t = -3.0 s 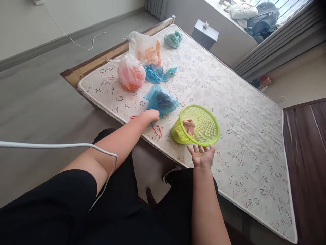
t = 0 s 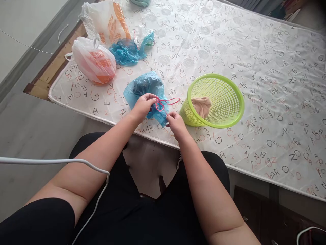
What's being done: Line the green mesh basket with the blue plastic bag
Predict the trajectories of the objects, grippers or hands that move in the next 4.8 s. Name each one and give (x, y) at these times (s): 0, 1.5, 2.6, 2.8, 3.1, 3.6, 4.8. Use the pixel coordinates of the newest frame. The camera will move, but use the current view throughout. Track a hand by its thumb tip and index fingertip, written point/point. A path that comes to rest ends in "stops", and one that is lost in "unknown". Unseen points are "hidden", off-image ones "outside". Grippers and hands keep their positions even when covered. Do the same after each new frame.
blue plastic bag with red drawstring: (147, 94) (149, 97) (157, 87) stops
white plastic bag with orange print: (94, 61) (94, 61) (94, 60) (100, 65) (119, 60) (154, 107) (156, 122)
left hand: (158, 99)/(158, 99) (124, 78)/(118, 73) (114, 85)/(109, 78) (117, 80)/(116, 79) (105, 53)/(105, 55) (141, 110)/(141, 111) (159, 112)/(162, 110)
right hand: (165, 117)/(168, 118) (174, 114)/(174, 112) (172, 115)/(173, 114) (169, 116)/(169, 115) (169, 113)/(169, 113) (170, 117)/(171, 113) (164, 116)/(163, 109)

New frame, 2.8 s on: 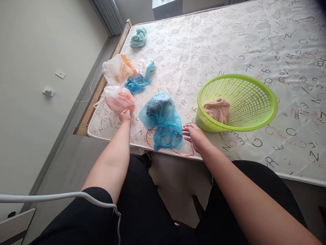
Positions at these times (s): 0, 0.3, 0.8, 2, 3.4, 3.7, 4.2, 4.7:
white plastic bag with orange print: (119, 100) (131, 92) (169, 123) (174, 137) (171, 133) (166, 133) (174, 147) (174, 150)
left hand: (132, 107)/(131, 107) (120, 93)/(120, 94) (155, 128)/(156, 129) (173, 127)/(176, 123) (155, 115)/(157, 110) (168, 130)/(167, 123) unknown
right hand: (184, 128)/(184, 127) (184, 125)/(184, 125) (185, 129)/(186, 125) (179, 129)/(176, 122) (190, 126)/(190, 122) (178, 132)/(174, 130) (175, 134)/(172, 135) (179, 138)/(184, 143)

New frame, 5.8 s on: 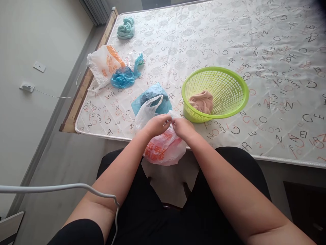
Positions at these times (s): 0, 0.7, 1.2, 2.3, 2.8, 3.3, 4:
white plastic bag with orange print: (163, 142) (166, 146) (162, 135) (160, 136) (160, 136) (159, 140) (167, 139)
red plastic bag: hidden hidden (164, 119) (162, 116) (154, 109) (147, 116) (143, 129)
left hand: (168, 122)/(172, 123) (164, 140)/(169, 139) (159, 118)/(160, 117) (154, 111)/(156, 112) (139, 100)/(142, 101) (127, 97)/(133, 102) (131, 97)/(138, 101)
right hand: (173, 124)/(172, 126) (174, 125)/(172, 127) (177, 116)/(175, 116) (175, 119)/(174, 119) (173, 120)/(173, 120) (173, 121)/(173, 121) (171, 120)/(170, 117)

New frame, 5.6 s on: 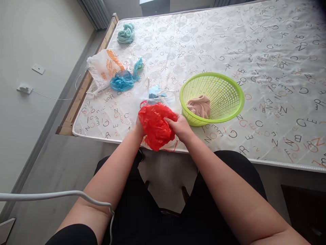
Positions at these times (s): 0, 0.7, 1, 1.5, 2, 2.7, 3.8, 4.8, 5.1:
red plastic bag: (157, 125) (158, 117) (168, 111) (160, 106) (155, 116) (160, 115) (158, 115) (154, 116) (152, 118)
left hand: (145, 99)/(161, 104) (146, 104)/(142, 102) (152, 111)/(147, 104) (155, 107)/(157, 104) (150, 110)/(155, 108) (149, 109)/(151, 105) (141, 100)/(149, 99) (140, 100)/(145, 98) (137, 99)/(142, 98)
right hand: (163, 118)/(164, 115) (175, 110)/(175, 114) (187, 107)/(185, 107) (160, 124)/(154, 123) (165, 116)/(169, 111) (179, 107)/(178, 111) (178, 114)/(180, 118) (175, 125)/(177, 127) (174, 129)/(173, 130)

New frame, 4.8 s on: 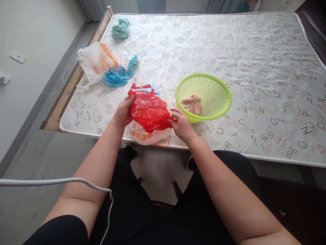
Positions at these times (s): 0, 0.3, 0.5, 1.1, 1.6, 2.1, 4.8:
red plastic bag: (149, 111) (147, 113) (147, 114) (147, 111) (148, 110) (148, 108) (101, 117)
left hand: (136, 94)/(141, 93) (133, 93)/(137, 92) (132, 93)/(136, 90) (131, 91)/(139, 93) (132, 92)/(141, 94) (128, 92)/(139, 91) (102, 112)/(95, 111)
right hand: (168, 120)/(170, 122) (167, 125)/(167, 125) (168, 125)/(167, 126) (165, 124)/(164, 127) (165, 123)/(165, 125) (167, 121)/(168, 123) unknown

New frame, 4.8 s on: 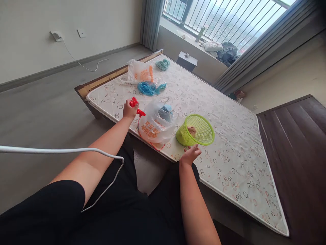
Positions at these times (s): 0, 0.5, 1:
left hand: (139, 103)/(133, 100) (147, 117)/(139, 108) (152, 116)/(145, 108)

